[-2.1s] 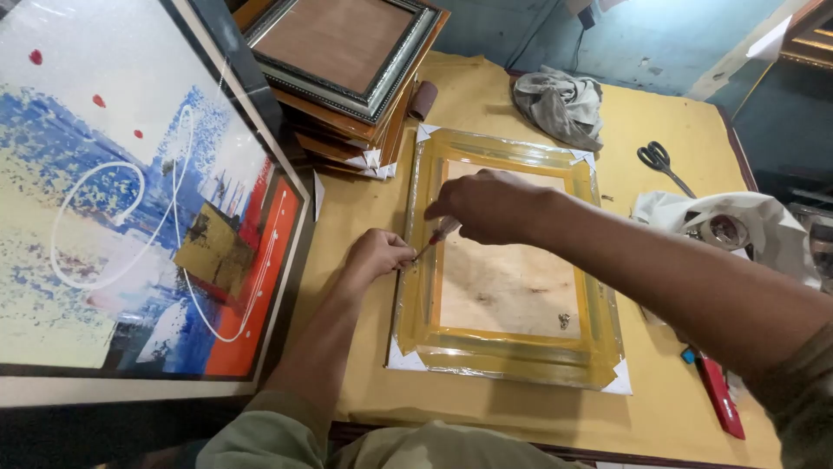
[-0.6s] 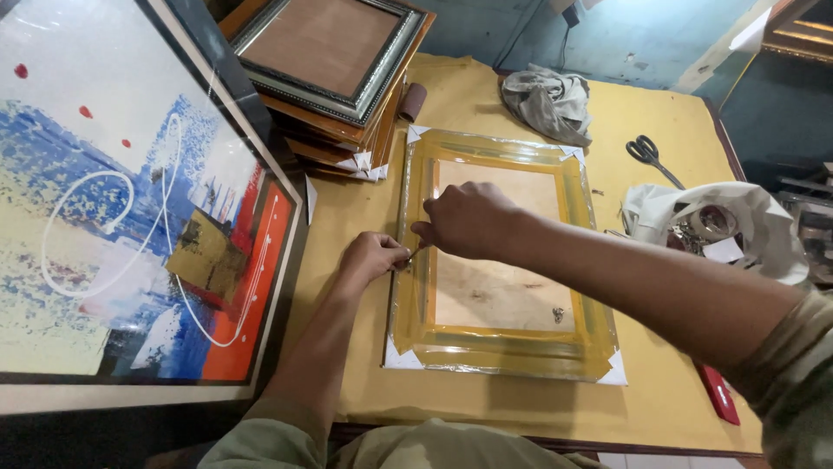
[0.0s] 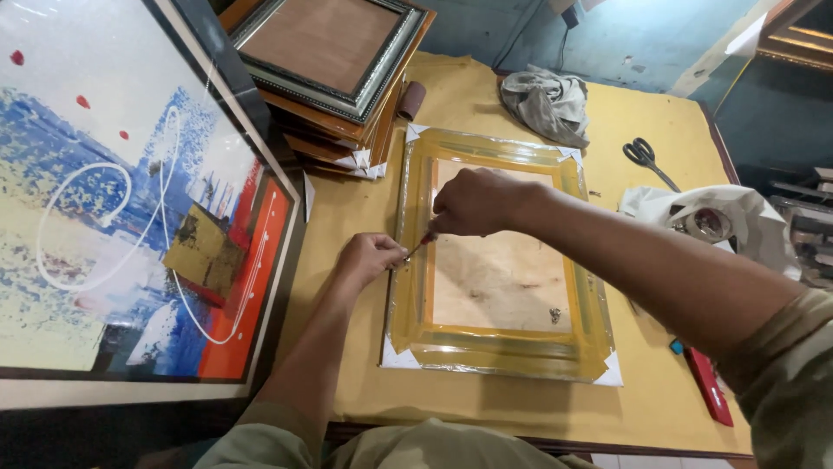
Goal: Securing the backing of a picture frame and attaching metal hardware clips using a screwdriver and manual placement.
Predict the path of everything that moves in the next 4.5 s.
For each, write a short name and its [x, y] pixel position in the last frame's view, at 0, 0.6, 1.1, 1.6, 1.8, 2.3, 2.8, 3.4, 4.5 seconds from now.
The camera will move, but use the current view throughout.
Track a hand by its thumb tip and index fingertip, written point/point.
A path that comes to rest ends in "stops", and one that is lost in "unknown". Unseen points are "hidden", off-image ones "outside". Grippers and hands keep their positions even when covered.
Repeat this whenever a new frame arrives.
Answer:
right hand: [435, 219]/[445, 222] [424, 207]/[440, 214] [429, 225]/[438, 230] [453, 227]/[433, 241] [449, 229]/[431, 241] [437, 234]/[434, 245] [450, 242]/[436, 231] [435, 231]/[453, 237] [459, 236]/[438, 240]

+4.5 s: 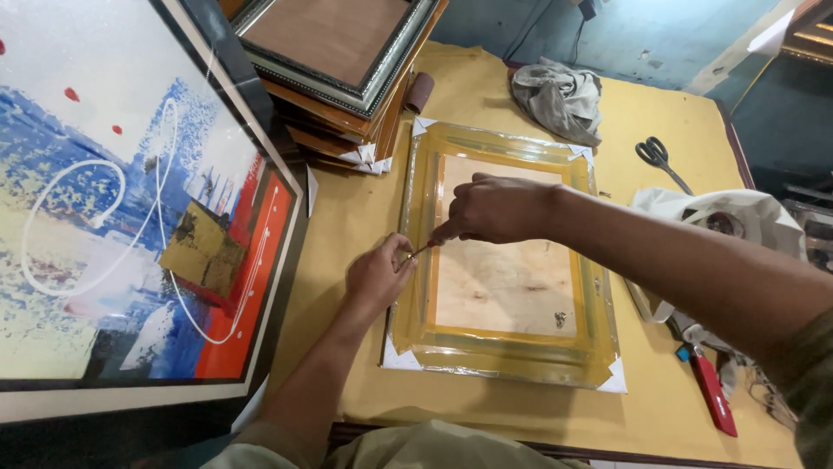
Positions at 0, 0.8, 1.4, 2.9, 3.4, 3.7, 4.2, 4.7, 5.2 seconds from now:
screwdriver with clear and red handle: [437, 240] [434, 227] [438, 234] [438, 230] [437, 230] [440, 221] [438, 219] [442, 220] [433, 219]
left hand: [413, 265]/[410, 252] [406, 264]/[407, 255] [408, 268]/[409, 255] [414, 278]/[402, 256] [414, 267]/[409, 266] stops
right hand: [465, 236]/[443, 240] [443, 220]/[428, 226] [469, 226]/[440, 234] [472, 214]/[442, 228] [462, 219]/[438, 230] [453, 214]/[437, 220] [465, 200]/[440, 208] [445, 202]/[453, 212] [440, 206]/[427, 211]

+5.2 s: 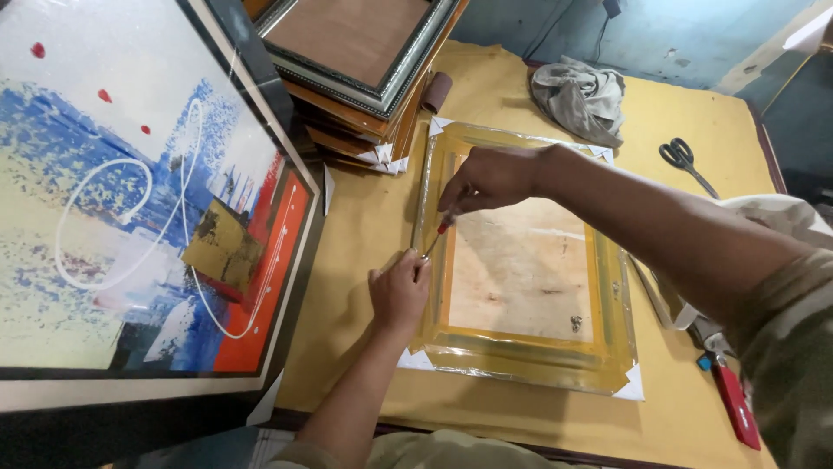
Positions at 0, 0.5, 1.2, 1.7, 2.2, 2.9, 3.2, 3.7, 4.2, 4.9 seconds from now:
left hand: [428, 262]/[422, 267] [428, 265]/[423, 267] [428, 267]/[420, 261] [428, 266]/[421, 261] [423, 265]/[415, 255] [421, 261]/[422, 253] [421, 264]/[422, 253] [421, 268]/[414, 253] [420, 265]/[421, 257] [419, 262]/[421, 256]
right hand: [453, 209]/[440, 214] [494, 211]/[466, 201] [458, 216]/[459, 219] [476, 221]/[451, 228] [488, 230]/[453, 222] [482, 220]/[461, 214] [471, 207]/[450, 210] [459, 213]/[461, 202] [457, 212]/[459, 216] [443, 225]/[449, 223]

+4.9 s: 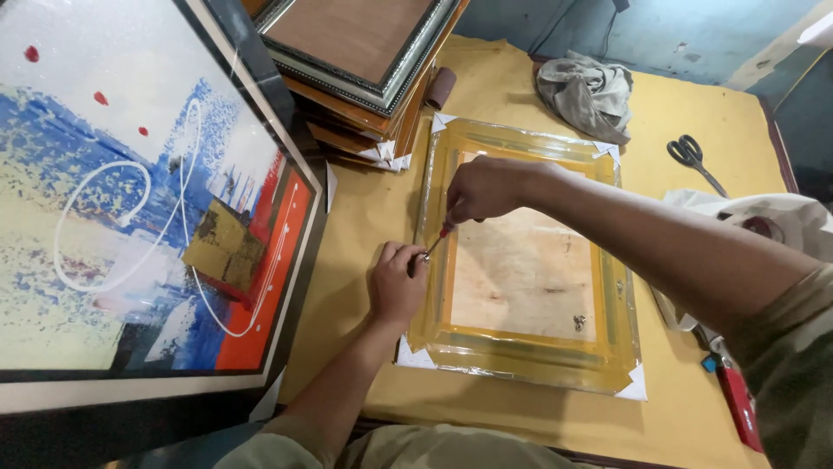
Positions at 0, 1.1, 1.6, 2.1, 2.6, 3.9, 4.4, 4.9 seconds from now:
screwdriver with clear and red handle: [448, 227] [446, 237] [444, 239] [444, 237] [393, 215] [412, 225] stops
left hand: [419, 259]/[421, 252] [418, 259]/[425, 255] [417, 257]/[422, 256] [418, 255]/[425, 252] [395, 257]/[403, 253] [397, 260]/[398, 264] stops
right hand: [443, 223]/[449, 220] [447, 230]/[440, 236] [462, 223]/[452, 232] [456, 237]/[433, 231] [439, 215]/[432, 209] [421, 255]/[429, 250] [427, 252]/[431, 249] [429, 252]/[429, 247]

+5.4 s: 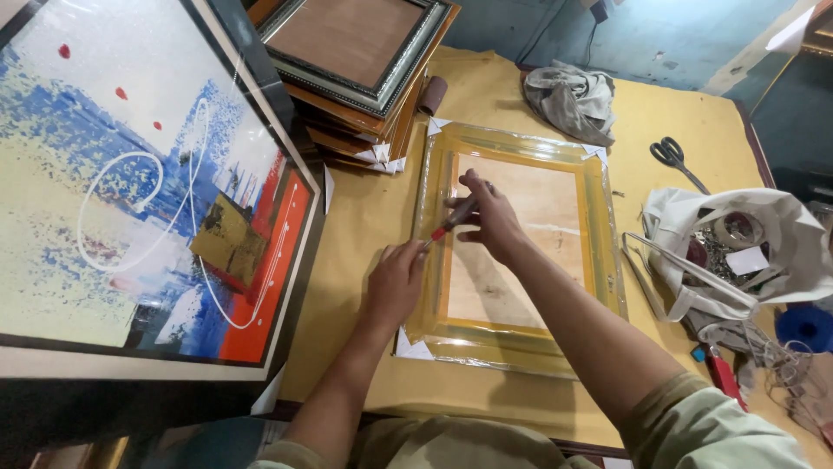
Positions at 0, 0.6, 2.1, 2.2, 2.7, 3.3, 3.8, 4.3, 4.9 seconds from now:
screwdriver with clear and red handle: [448, 225] [466, 220] [453, 223] [451, 221] [448, 230] [450, 228] [442, 228] [441, 225] [449, 223]
right hand: [468, 170]/[462, 183] [483, 175]/[483, 187] [468, 222]/[462, 219] [465, 223]/[437, 198] [456, 231]/[444, 233] [461, 221]/[459, 218] [456, 222]/[445, 220] [450, 217]/[441, 215] [439, 203]/[460, 205]

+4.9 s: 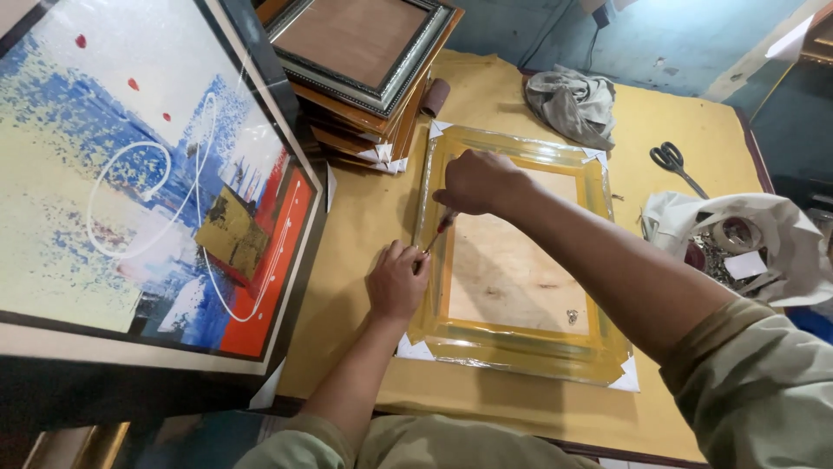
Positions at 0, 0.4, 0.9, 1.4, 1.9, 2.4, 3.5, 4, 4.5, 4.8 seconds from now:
screwdriver with clear and red handle: [446, 220] [447, 221] [444, 222] [448, 219] [448, 215] [443, 209] [444, 216] [437, 212] [435, 216] [426, 213]
right hand: [437, 199]/[458, 202] [457, 205]/[447, 213] [458, 210]/[439, 223] [460, 205]/[451, 199] [445, 198]/[466, 211] [454, 201]/[440, 206] [448, 201]/[449, 198] [445, 206]/[433, 212] [464, 194]/[446, 210] [419, 202]/[411, 207]

